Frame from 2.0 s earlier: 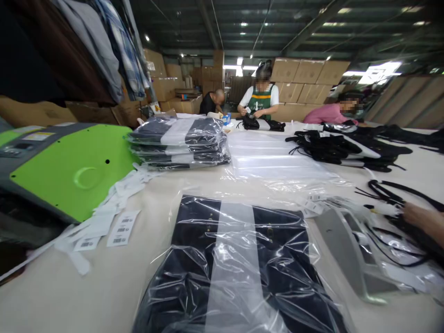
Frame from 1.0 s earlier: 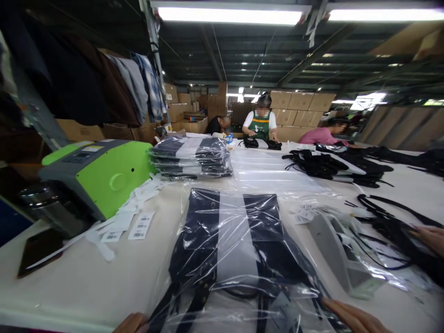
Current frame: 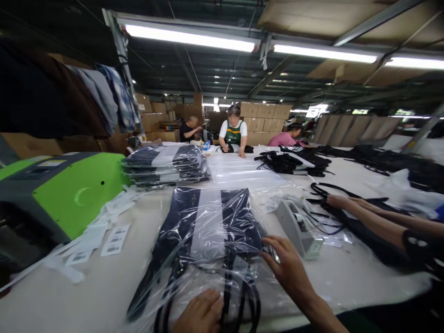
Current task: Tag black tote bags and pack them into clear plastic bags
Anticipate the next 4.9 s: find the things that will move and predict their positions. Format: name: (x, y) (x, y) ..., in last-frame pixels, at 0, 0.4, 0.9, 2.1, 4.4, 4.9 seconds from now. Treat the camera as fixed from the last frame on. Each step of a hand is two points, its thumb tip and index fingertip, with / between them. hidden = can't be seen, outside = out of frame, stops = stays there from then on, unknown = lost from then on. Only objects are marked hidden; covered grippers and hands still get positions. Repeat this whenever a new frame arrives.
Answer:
black tote bag with white paper band: (207, 233) (203, 228) (200, 219) (209, 225) (215, 232) (214, 228)
clear plastic bag: (205, 257) (204, 239) (205, 225) (210, 256) (214, 249) (214, 242)
left hand: (211, 306)/(225, 294) (240, 261)/(256, 248) (245, 234)/(255, 225) (237, 323)/(235, 327) unknown
right hand: (263, 256)/(262, 244) (281, 265)/(286, 280) (269, 270)/(284, 289) (217, 251)/(208, 243) (252, 229)/(251, 223) unknown

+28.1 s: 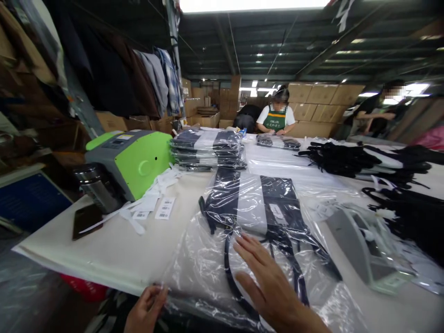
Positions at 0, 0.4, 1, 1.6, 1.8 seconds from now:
clear plastic bag: (251, 250) (249, 246) (266, 240) stops
left hand: (164, 286)/(163, 292) (170, 262)/(170, 278) (241, 208)/(243, 211) (215, 215)/(208, 219) (215, 217)/(207, 220)
right hand: (242, 279)/(235, 251) (209, 254)/(211, 232) (245, 228)/(246, 220) (248, 216)/(248, 220) (249, 218)/(249, 220)

